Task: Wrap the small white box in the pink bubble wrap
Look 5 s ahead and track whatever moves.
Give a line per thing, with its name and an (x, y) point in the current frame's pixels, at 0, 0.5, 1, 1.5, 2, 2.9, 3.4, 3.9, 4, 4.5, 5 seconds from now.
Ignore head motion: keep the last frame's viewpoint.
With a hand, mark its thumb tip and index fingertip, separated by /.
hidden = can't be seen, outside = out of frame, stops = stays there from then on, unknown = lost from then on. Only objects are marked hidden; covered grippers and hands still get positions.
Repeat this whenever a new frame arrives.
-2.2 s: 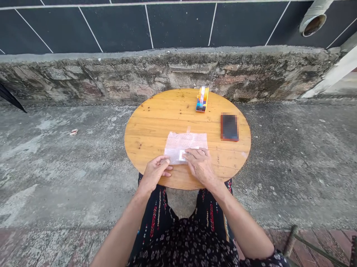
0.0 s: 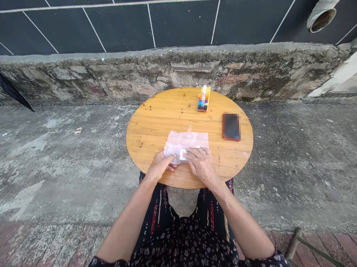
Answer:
left hand: (177, 155)/(176, 155) (176, 153)/(175, 155) (178, 154)/(175, 157) (174, 155)/(171, 143) (170, 155)/(166, 150) (170, 154)/(169, 153) (174, 155)/(173, 155) (175, 153)/(173, 156) (176, 153)/(173, 156) (176, 153)/(172, 156) (176, 152)/(176, 146)

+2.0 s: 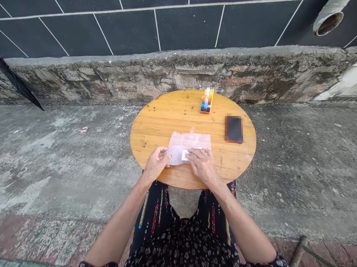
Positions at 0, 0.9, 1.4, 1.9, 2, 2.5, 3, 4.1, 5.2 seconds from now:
pink bubble wrap sheet: (189, 148) (189, 149) (189, 148) (190, 148) (190, 148) (191, 147) (192, 147) (193, 147) (195, 145)
left hand: (172, 156)/(169, 151) (173, 155)/(172, 154) (177, 156)/(175, 156) (178, 154)/(176, 157) (178, 154)/(175, 157) (178, 154)/(174, 157) (178, 153)/(178, 147) (181, 151)/(179, 153) (187, 156)/(190, 159)
right hand: (190, 158)/(185, 157) (191, 159)/(185, 157) (191, 159)/(185, 157) (191, 158)/(185, 157) (191, 159)/(185, 157) (190, 158)/(186, 157) (190, 159)/(186, 157) (190, 158)/(186, 157) (192, 158)/(189, 150)

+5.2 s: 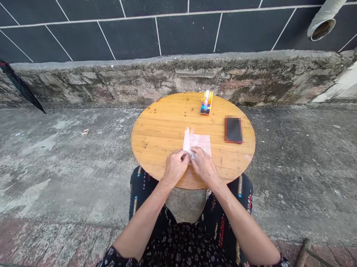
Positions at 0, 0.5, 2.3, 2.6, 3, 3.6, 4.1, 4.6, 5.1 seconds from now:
right hand: (192, 157)/(190, 150) (196, 163)/(189, 151) (188, 143)/(184, 145) (214, 155)/(211, 154) (208, 162)/(210, 168) (207, 162)/(207, 162) (201, 160)/(205, 167) (203, 160)/(206, 165) (198, 159)/(199, 160)

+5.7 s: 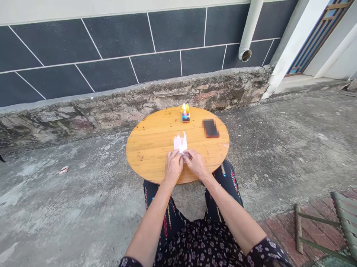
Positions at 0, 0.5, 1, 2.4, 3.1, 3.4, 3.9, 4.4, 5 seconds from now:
right hand: (185, 157)/(183, 153) (188, 158)/(184, 152) (185, 158)/(182, 154) (188, 161)/(186, 156) (189, 150)/(184, 149) (189, 148)/(185, 148) (187, 149)/(188, 152) (185, 151)/(182, 153) (187, 155)/(183, 156)

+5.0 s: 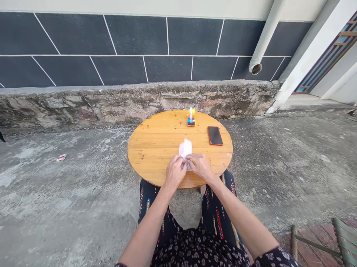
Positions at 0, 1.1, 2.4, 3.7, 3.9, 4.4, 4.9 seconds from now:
left hand: (185, 163)/(186, 166) (179, 160)/(182, 159) (180, 151)/(183, 150) (180, 153)/(180, 156) (180, 154)/(180, 156) (178, 149)/(183, 149) (179, 153)/(181, 157)
right hand: (189, 160)/(185, 161) (188, 169)/(184, 161) (192, 167)/(183, 159) (189, 166)/(185, 160) (189, 165)/(185, 159) stops

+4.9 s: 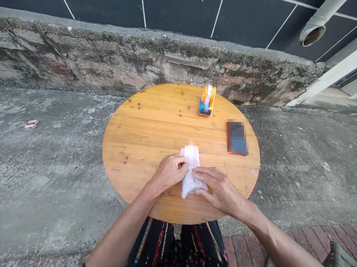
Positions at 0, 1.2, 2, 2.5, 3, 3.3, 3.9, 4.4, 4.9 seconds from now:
pink bubble wrap sheet: (192, 171) (192, 165) (191, 164) (188, 163) (189, 167) (189, 172) stops
small white box: (192, 183) (194, 174) (192, 172) (188, 164) (189, 168) (190, 173) (191, 175) stops
left hand: (185, 166)/(186, 173) (191, 181)/(195, 168) (191, 180)/(194, 160) (187, 158)/(189, 154) (188, 161)/(189, 156) (186, 167)/(185, 161) (186, 170)/(188, 163) stops
right hand: (198, 188)/(192, 176) (195, 175)/(192, 169) (195, 177)/(189, 168) (188, 162)/(184, 157) (189, 166)/(190, 164) (190, 175)/(191, 171) (199, 155)/(191, 156) (197, 157)/(190, 160) (197, 162)/(197, 163)

